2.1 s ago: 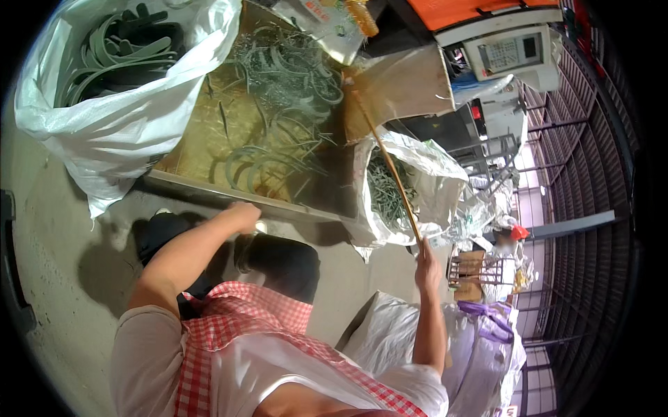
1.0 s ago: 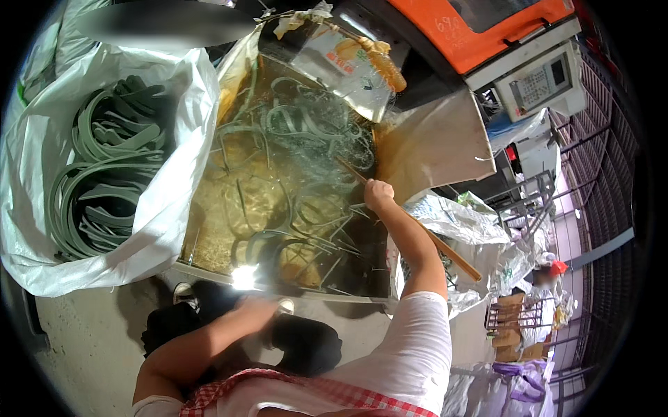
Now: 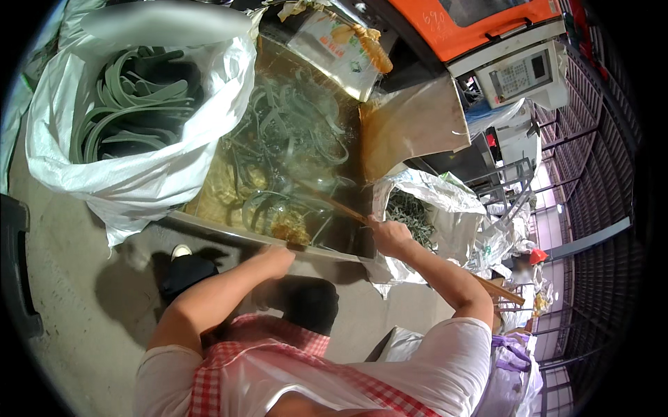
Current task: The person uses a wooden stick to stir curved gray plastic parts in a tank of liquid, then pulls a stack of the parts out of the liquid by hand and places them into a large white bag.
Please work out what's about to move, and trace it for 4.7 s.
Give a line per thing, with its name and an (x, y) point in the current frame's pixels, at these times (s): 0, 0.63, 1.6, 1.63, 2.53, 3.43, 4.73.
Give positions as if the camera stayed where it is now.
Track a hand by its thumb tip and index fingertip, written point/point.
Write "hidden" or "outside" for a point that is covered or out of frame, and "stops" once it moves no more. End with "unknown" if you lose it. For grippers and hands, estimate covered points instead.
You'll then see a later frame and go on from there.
long wooden stick: (417, 245) (468, 209) (371, 225) (374, 226) (383, 192) (409, 230) (355, 185)
right hand: (380, 234)/(373, 216) (456, 202)/(452, 188) (335, 198)/(337, 185) (339, 201)/(340, 188) (359, 166)/(360, 168) (378, 210)/(376, 203) (336, 153)/(337, 156)

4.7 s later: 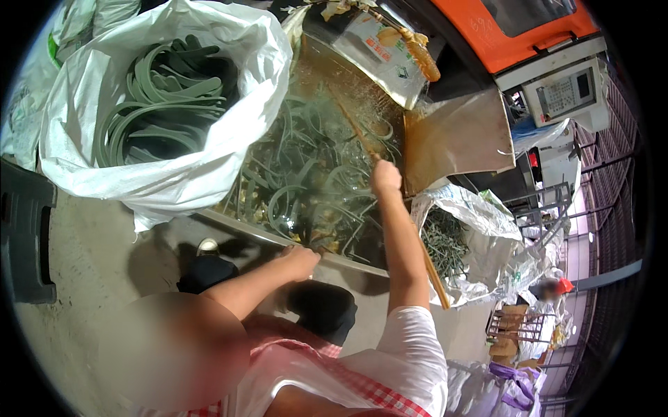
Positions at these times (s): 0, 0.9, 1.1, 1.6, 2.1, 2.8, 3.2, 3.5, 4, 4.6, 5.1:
long wooden stick: (395, 198) (422, 238) (413, 239) (401, 234) (398, 202) (385, 175) (419, 216) (393, 246) (423, 225) (386, 198) (415, 230)
right hand: (378, 163)/(378, 166) (419, 231)/(418, 217) (408, 226)/(408, 227) (396, 229)/(394, 219) (388, 182)/(390, 176) (364, 152)/(357, 142) (411, 208)/(408, 190) (386, 240)/(382, 223) (418, 217)/(415, 198) (369, 165)/(367, 161) (404, 216)/(398, 202)

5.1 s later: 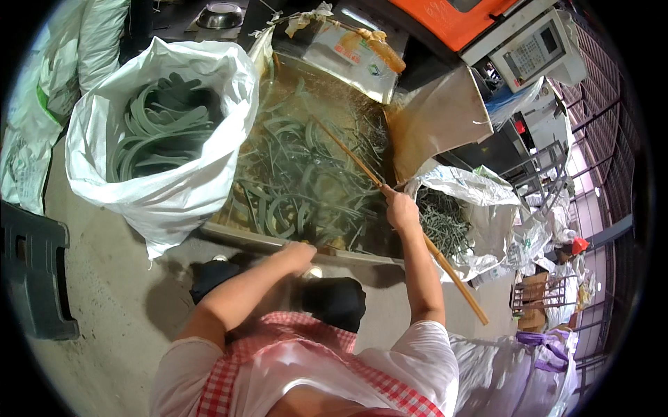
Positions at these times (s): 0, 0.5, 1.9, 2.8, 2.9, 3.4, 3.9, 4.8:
long wooden stick: (405, 211) (402, 222) (411, 283) (431, 312) (428, 309) (427, 287) (425, 266) (381, 181)
right hand: (392, 200)/(385, 188) (391, 215)/(382, 198) (410, 287)/(407, 273) (431, 308)/(430, 295) (426, 302)/(424, 289) (422, 277)/(421, 267) (409, 249)/(409, 245) (352, 147)/(355, 152)

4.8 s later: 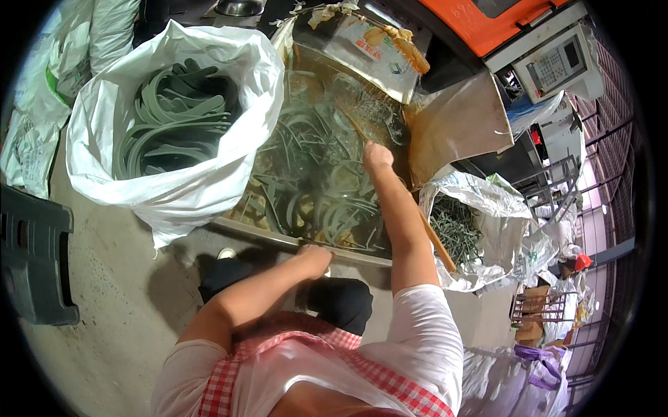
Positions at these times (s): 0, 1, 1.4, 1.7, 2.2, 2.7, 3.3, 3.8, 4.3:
long wooden stick: (397, 182) (427, 207) (451, 187) (425, 165) (442, 202) (485, 231) (515, 360) (496, 319) (446, 274)
left hand: (319, 267)/(322, 262) (323, 272)/(323, 265) (321, 278)/(323, 268) (319, 271)/(322, 267) (323, 273)/(324, 264) (316, 271)/(319, 260) (314, 274)/(316, 261) (287, 265)/(289, 250) (280, 267)/(282, 251)
right hand: (369, 146)/(371, 151) (426, 208)/(413, 190) (441, 172)/(435, 163) (401, 147)/(401, 149) (397, 185)/(400, 187) (474, 220)/(463, 207) (511, 381)/(518, 367) (495, 294)/(494, 293) (453, 246)/(456, 241)

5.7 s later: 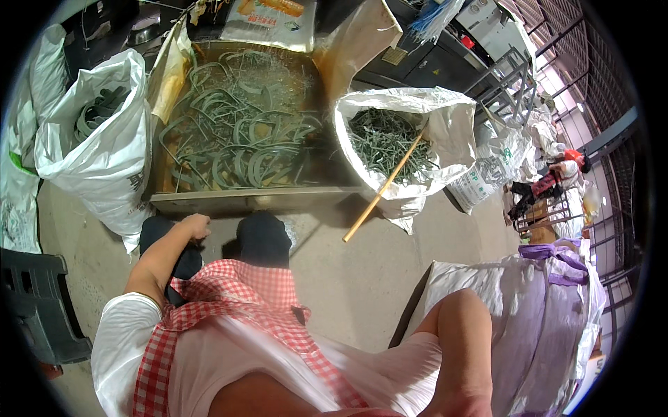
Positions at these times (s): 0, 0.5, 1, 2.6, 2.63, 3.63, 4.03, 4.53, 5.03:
bunch of curved gray plastic parts: hidden hidden hidden (223, 154) (224, 154) (245, 144) (246, 140) (227, 129) (230, 141)
left hand: (209, 233)/(208, 223) (109, 154)/(66, 53) unknown

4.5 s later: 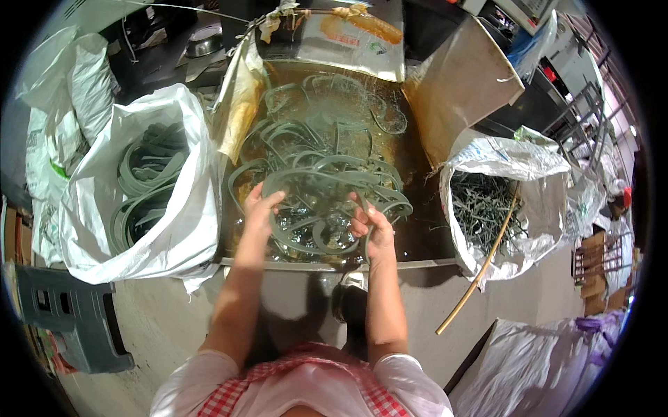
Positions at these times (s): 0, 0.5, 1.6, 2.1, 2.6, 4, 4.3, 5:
bunch of curved gray plastic parts: (324, 198) (325, 211) (327, 194) (343, 211) (333, 202) (308, 198) (316, 198) (304, 209)
left hand: (282, 194)/(271, 180) (297, 200)/(279, 190) (306, 214)/(302, 199) (309, 244)/(317, 213) (270, 211)/(256, 199) (290, 216)/(290, 197) (292, 228)/(298, 212) (266, 238)/(282, 214)
right hand: (368, 213)/(354, 198) (300, 232)/(305, 210) (333, 209)/(338, 203) (322, 233)/(317, 220) (405, 202)/(400, 195) (332, 228)/(330, 224) (308, 236)/(301, 233) (380, 207)/(364, 202)

